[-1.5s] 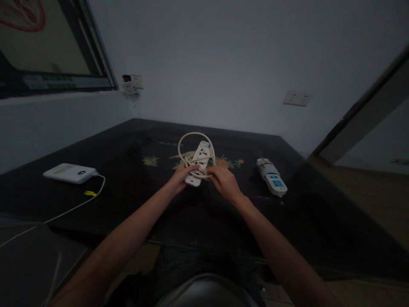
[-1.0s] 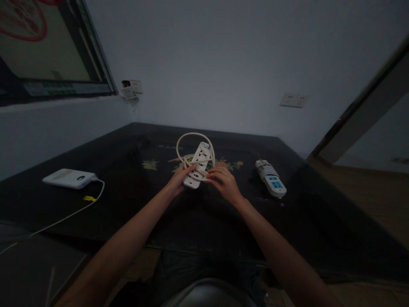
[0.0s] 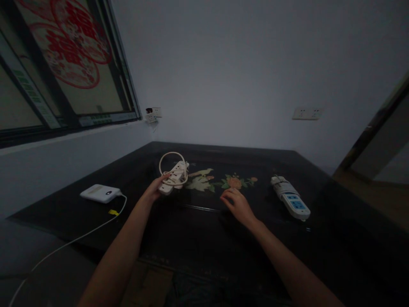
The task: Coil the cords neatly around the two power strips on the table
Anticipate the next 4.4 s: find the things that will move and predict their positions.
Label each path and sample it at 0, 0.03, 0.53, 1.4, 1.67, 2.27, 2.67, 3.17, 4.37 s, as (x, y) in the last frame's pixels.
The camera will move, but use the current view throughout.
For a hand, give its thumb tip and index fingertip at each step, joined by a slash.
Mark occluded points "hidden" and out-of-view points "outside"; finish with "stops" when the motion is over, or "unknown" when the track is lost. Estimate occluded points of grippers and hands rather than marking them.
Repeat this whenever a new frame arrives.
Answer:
white power strip with blue sockets and grey cord: (289, 197) (289, 197) (289, 197) (289, 197) (289, 197) (289, 197) (289, 197) (284, 197) (238, 193)
left hand: (171, 177)/(174, 177) (171, 177)/(173, 177) (173, 179)/(170, 183) (174, 171)/(168, 163) (180, 171)/(175, 164) (181, 171)/(178, 167) (179, 167)/(175, 163) (225, 185)/(227, 183) (240, 210)/(232, 186)
right hand: (222, 198)/(220, 200) (221, 199)/(220, 201) (220, 203)/(218, 204) (219, 206)/(218, 209) (219, 207)/(217, 210) (219, 203)/(218, 204) (279, 186)/(285, 177) (278, 196)/(287, 182) (254, 190)/(247, 182)

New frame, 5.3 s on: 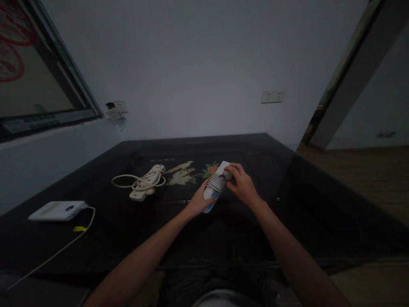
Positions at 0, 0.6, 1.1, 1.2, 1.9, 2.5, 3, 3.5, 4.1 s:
white power strip with blue sockets and grey cord: (216, 185) (213, 177) (227, 194) (226, 195) (197, 164) (230, 207) (234, 242) (232, 243) (199, 168)
left hand: (218, 198)/(213, 177) (215, 188)/(213, 184) (218, 205)/(220, 198) (218, 204)/(219, 198) (197, 172)/(198, 172) (214, 216)/(219, 209) (217, 243)/(217, 237) (215, 244)/(216, 236) (195, 176)/(198, 177)
right hand: (230, 182)/(223, 170) (236, 170)/(243, 161) (246, 164)/(251, 157) (250, 163)/(255, 156) (226, 189)/(224, 189) (218, 189)/(212, 172) (206, 203)/(195, 192) (203, 200)/(200, 200) (228, 182)/(228, 182)

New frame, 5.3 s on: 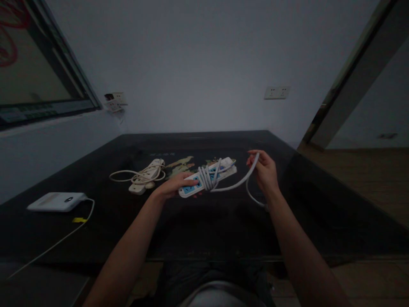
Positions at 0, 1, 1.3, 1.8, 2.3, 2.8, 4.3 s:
white power strip with blue sockets and grey cord: (208, 177) (209, 167) (220, 186) (217, 187) (197, 159) (210, 175) (197, 158)
left hand: (199, 183)/(204, 182) (200, 178)/(206, 176) (204, 196)/(213, 192) (205, 193)/(212, 190) (192, 166)/(195, 167) (199, 185)/(205, 182) (194, 168)/(195, 161)
right hand: (249, 157)/(249, 154) (208, 189)/(205, 180) (215, 185)/(210, 181) (244, 158)/(229, 160) (241, 158)/(241, 165) (223, 175)/(225, 177) (240, 180)/(230, 174)

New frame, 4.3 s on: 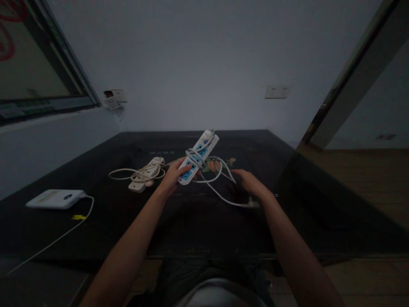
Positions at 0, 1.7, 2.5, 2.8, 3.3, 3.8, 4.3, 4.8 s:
white power strip with blue sockets and grey cord: (197, 157) (220, 208) (207, 172) (206, 171) (208, 192) (200, 167) (200, 167) (191, 153)
left hand: (194, 166)/(195, 159) (200, 206)/(197, 205) (200, 179)/(204, 166) (195, 180)/(204, 169) (200, 195)/(210, 186) (194, 172)/(198, 168) (195, 172)/(197, 167) (187, 161)/(187, 156)
right hand: (240, 179)/(230, 172) (194, 203)/(188, 189) (240, 154)/(242, 149) (232, 164)/(232, 158) (240, 154)/(245, 153) (258, 152)/(264, 153) (264, 153)/(270, 155) (232, 164)/(233, 162)

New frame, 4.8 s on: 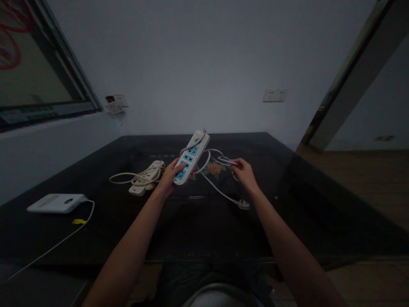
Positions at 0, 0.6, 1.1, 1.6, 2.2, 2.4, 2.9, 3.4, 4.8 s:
white power strip with blue sockets and grey cord: (191, 156) (195, 159) (200, 165) (198, 162) (182, 155) (179, 153) (191, 159) (192, 159) (206, 176)
left hand: (187, 164)/(187, 159) (193, 167)/(190, 160) (196, 170)/(192, 158) (194, 167)/(192, 163) (182, 160)/(178, 157) (179, 159)/(175, 156) (190, 165)/(185, 160) (190, 165)/(186, 160) (205, 180)/(201, 167)
right hand: (231, 167)/(232, 165) (228, 170)/(223, 165) (233, 165)/(231, 163) (232, 174)/(231, 167) (245, 166)/(241, 167) (248, 158)/(247, 163) (220, 172)/(217, 166) (212, 171)/(212, 173) (218, 152)/(223, 156)

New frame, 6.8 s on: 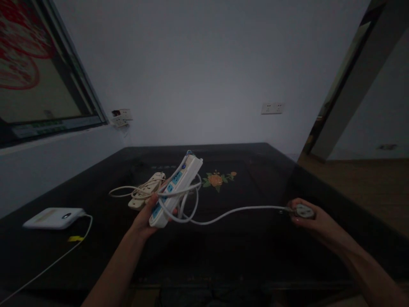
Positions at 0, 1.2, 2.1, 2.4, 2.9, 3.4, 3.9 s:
white power strip with blue sockets and grey cord: (176, 189) (199, 176) (198, 179) (198, 180) (200, 182) (199, 184) (204, 188)
left hand: (162, 189)/(168, 181) (188, 179)/(194, 175) (189, 183)/(196, 179) (189, 182)/(195, 179) (191, 184)/(200, 183) (190, 184)/(198, 182) (196, 186)/(200, 187)
right hand: (289, 217)/(291, 210) (238, 173)/(235, 162) (209, 202)/(214, 166) (213, 197)/(214, 168) (221, 191)/(211, 172) (221, 190)/(210, 177) (243, 167)/(243, 171)

